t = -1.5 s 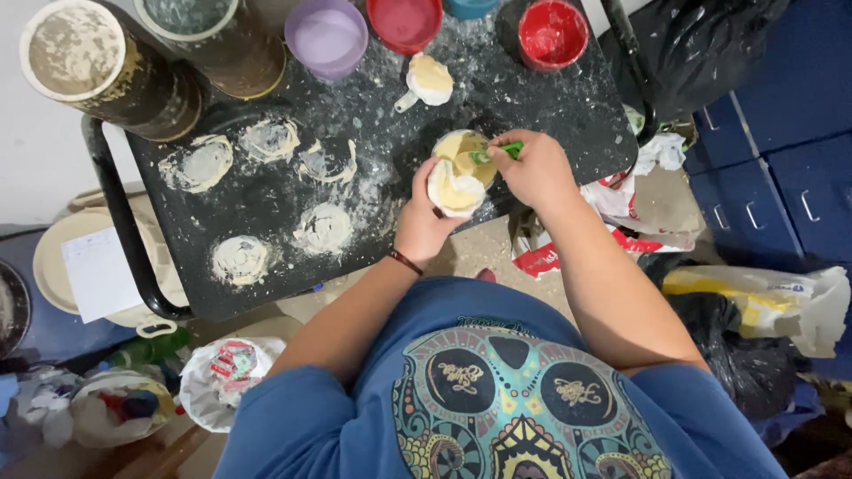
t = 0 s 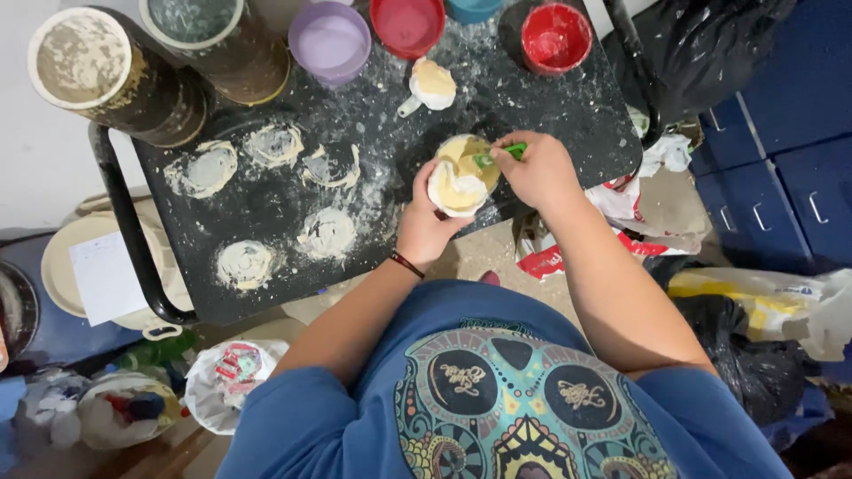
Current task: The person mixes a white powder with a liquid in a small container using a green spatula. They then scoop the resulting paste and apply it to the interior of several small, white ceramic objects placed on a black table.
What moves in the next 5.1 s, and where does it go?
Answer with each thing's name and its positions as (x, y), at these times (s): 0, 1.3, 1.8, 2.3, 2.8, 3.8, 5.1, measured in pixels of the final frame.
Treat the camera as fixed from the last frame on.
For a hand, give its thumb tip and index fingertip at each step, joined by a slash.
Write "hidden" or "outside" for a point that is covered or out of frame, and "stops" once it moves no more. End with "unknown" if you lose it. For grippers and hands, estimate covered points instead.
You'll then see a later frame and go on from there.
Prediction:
green spatula: (498, 156) (498, 158) (511, 157) (499, 187) (540, 174) (539, 192) (504, 193)
white broken-edged ceramic shell: (457, 189) (453, 191) (429, 185) (421, 182) (437, 184) (459, 184) (427, 177)
left hand: (476, 213)/(432, 160) (472, 216)/(431, 163) (452, 206)/(402, 151) (450, 206)/(413, 164) (455, 209)/(412, 150) (474, 219)/(436, 151) (455, 202)/(415, 161)
right hand: (498, 155)/(500, 151) (499, 159)/(500, 154) (513, 160)/(512, 150) (514, 183)/(507, 177) (564, 176)/(564, 160) (551, 209)/(554, 191) (521, 185)/(511, 182)

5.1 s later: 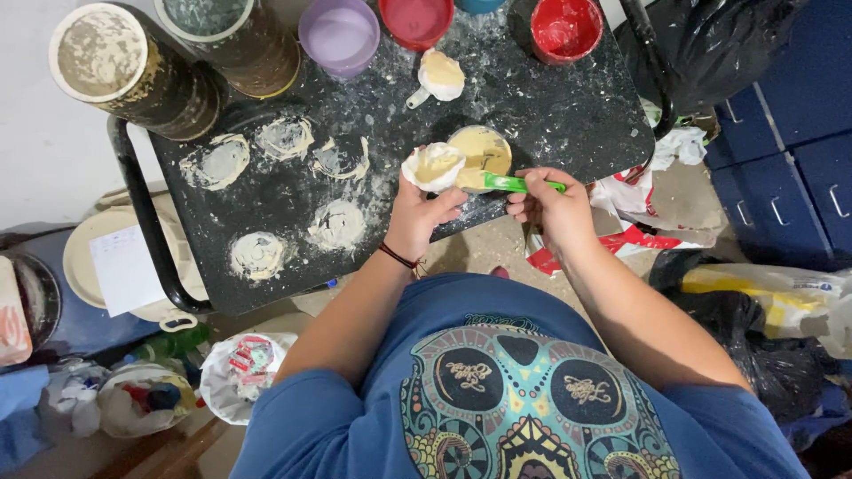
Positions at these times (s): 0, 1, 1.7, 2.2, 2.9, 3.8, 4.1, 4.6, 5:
green spatula: (511, 184) (514, 183) (512, 189) (515, 163) (499, 169) (500, 160) stops
white broken-edged ceramic shell: (434, 168) (468, 171) (462, 172) (397, 149) (442, 188) (459, 188) stops
left hand: (462, 192)/(422, 152) (494, 203)/(443, 142) (484, 200)/(438, 139) (429, 172)/(364, 122) (465, 216)/(419, 155) (480, 208)/(439, 153) stops
right hand: (528, 174)/(518, 172) (527, 198)/(523, 186) (522, 197)/(516, 190) (525, 173)/(522, 162) (499, 172)/(498, 164) (508, 154)/(507, 153) stops

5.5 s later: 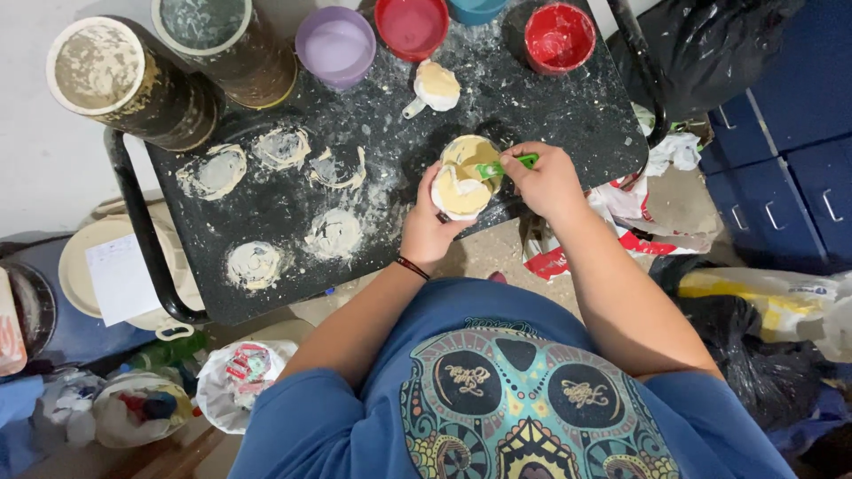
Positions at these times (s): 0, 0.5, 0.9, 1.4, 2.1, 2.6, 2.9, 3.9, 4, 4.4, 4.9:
green spatula: (501, 168) (506, 168) (518, 160) (511, 160) (518, 175) (508, 194) (513, 187) (527, 164) (520, 167) (520, 165) (531, 159)
white broken-edged ceramic shell: (461, 194) (451, 184) (438, 162) (422, 169) (425, 181) (463, 180) (464, 181) (473, 192) stops
left hand: (480, 216)/(437, 163) (470, 208)/(427, 152) (454, 197)/(424, 129) (448, 200)/(397, 142) (448, 203)/(403, 149) (482, 201)/(433, 143) (482, 206)/(435, 144) (484, 208)/(445, 148) stops
right hand: (507, 160)/(508, 159) (517, 170)/(517, 159) (528, 157)/(526, 146) (517, 168)/(516, 156) (560, 174)/(544, 172) (513, 202)/(513, 192) (521, 187)/(520, 183) (547, 157)/(542, 158) (533, 156)/(528, 161) (535, 154)/(529, 158) (548, 152)/(545, 152)

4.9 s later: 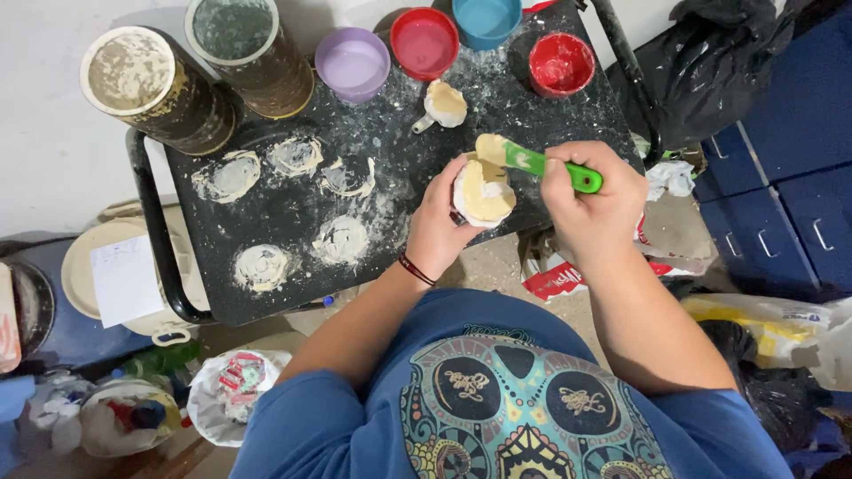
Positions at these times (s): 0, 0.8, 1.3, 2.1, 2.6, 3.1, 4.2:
green spatula: (538, 164) (527, 198) (535, 207) (549, 201) (508, 191) (533, 196) (576, 168)
white broken-edged ceramic shell: (483, 196) (469, 188) (468, 185) (468, 187) (408, 158) (482, 117) (507, 122)
small clear mixing cup: (490, 172) (490, 172) (490, 172) (490, 172) (490, 172) (490, 172) (539, 196)
left hand: (493, 214)/(458, 153) (493, 215)/(450, 151) (489, 217)/(447, 149) (483, 214)/(447, 145) (434, 185)/(382, 128) (484, 152)/(476, 85) (515, 163)/(564, 150)
right hand: (555, 157)/(551, 157) (541, 200)/(540, 194) (554, 215)/(553, 209) (569, 208)/(566, 201) (515, 190)/(517, 180) (541, 185)/(537, 172) (577, 167)/(569, 125)

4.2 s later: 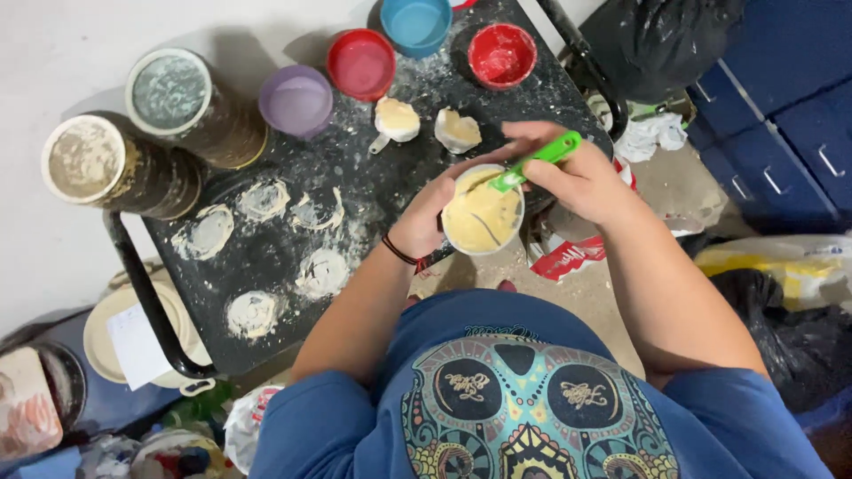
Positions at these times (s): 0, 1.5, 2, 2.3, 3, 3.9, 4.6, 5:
green spatula: (522, 169) (484, 198) (498, 174) (486, 214) (473, 173) (482, 183) (466, 195) (471, 189)
small clear mixing cup: (482, 210) (453, 200) (459, 212) (460, 208) (473, 217) (446, 190) (463, 179) (461, 178)
left hand: (454, 181)/(506, 154) (431, 169)/(454, 154) (410, 162)/(458, 177) (413, 161)/(454, 180) (461, 182)/(480, 170) (449, 188)/(458, 143) (434, 155)/(451, 133) (441, 154)/(447, 133)
right hand: (522, 169)/(506, 128) (517, 203)/(508, 198) (515, 189)/(512, 174) (491, 212)/(481, 206) (503, 166)/(478, 152) (512, 187)/(495, 175) (503, 225)/(492, 212) (514, 218)/(496, 195)

